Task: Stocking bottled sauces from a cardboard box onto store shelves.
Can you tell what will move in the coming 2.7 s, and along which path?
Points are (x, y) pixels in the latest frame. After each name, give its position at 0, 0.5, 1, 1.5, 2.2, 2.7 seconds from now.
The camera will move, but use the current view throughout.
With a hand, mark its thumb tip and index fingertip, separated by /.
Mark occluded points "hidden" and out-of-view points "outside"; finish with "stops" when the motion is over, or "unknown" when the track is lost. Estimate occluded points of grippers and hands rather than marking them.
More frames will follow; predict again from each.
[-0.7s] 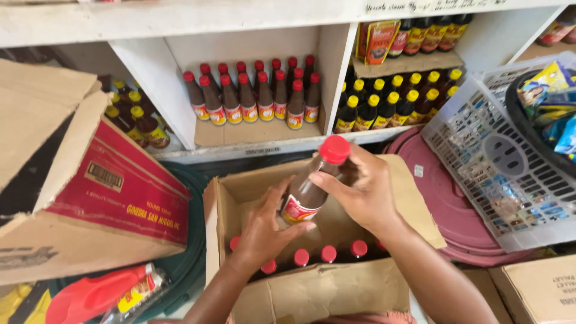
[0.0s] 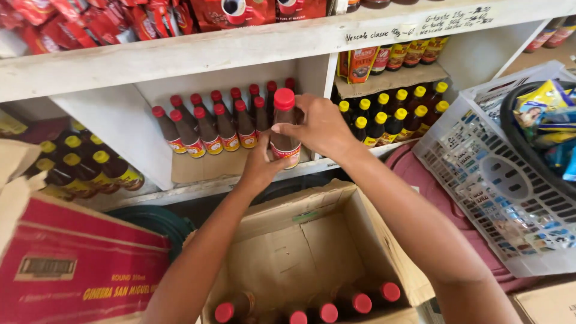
red-capped brown sauce bottle: (285, 131) (293, 139) (299, 143) (301, 143) (306, 146) (306, 146)
left hand: (293, 158)/(279, 128) (293, 151)/(291, 146) (284, 142)/(292, 152) (285, 141)/(293, 149) (278, 165)/(287, 161) (263, 301)/(271, 288)
right hand: (276, 132)/(286, 109) (285, 132)/(296, 120) (292, 133)/(303, 126) (301, 137)/(308, 135) (341, 184)/(336, 172) (359, 323)/(352, 296)

